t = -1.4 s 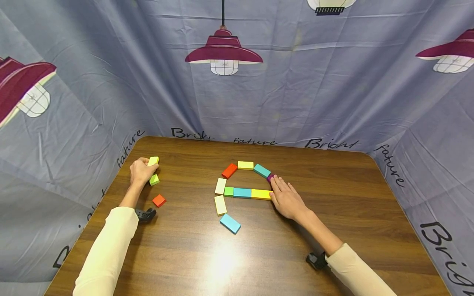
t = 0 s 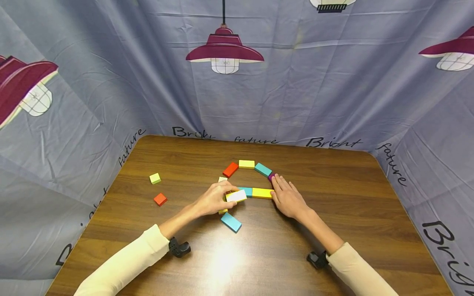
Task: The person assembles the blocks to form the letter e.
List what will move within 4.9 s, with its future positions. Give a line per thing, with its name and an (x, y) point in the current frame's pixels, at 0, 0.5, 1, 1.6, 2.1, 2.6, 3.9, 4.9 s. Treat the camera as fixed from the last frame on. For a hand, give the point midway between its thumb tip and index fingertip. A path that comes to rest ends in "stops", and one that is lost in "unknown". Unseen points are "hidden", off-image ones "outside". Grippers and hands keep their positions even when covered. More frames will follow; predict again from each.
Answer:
long yellow block: (236, 197) (252, 220) (252, 226) (251, 229) stops
left hand: (242, 198) (259, 221) (258, 229) (257, 232) (256, 231) (255, 232) (171, 188) (173, 197)

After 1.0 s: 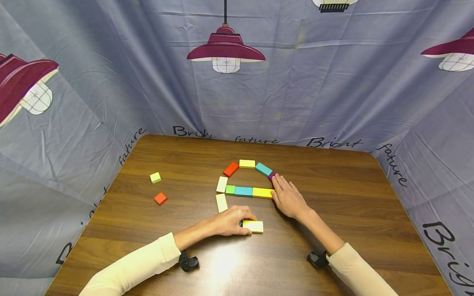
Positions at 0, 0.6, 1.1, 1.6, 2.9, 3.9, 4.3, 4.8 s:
small red square block: (161, 198) (161, 198) (161, 198) (161, 198) (161, 198) (169, 196) (194, 197) (224, 202)
left hand: (259, 229) (257, 232) (257, 231) (255, 232) (171, 187) (174, 197) (201, 199) (230, 204)

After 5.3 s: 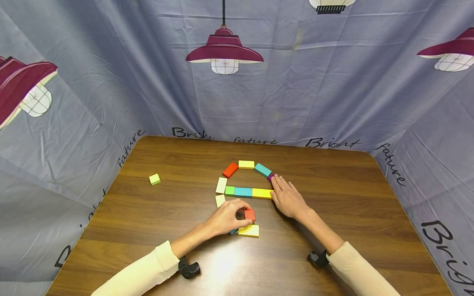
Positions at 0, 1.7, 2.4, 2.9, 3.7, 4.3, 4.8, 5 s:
small red square block: (250, 215) (264, 231) stops
small yellow-green square block: (155, 179) (155, 179) (155, 179) (155, 179) (155, 179) (157, 179) (191, 183) (207, 186)
left hand: (255, 218) (268, 233) (267, 233) (233, 197) (160, 176) (163, 178) (197, 183) (212, 188)

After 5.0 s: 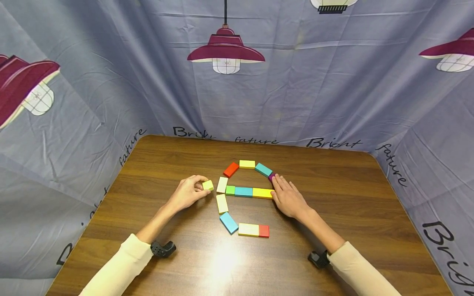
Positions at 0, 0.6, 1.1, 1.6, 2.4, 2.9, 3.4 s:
small yellow-green square block: (208, 186) (249, 209) (271, 225) (274, 229) stops
left hand: (213, 188) (253, 212) (276, 229) (280, 232) stops

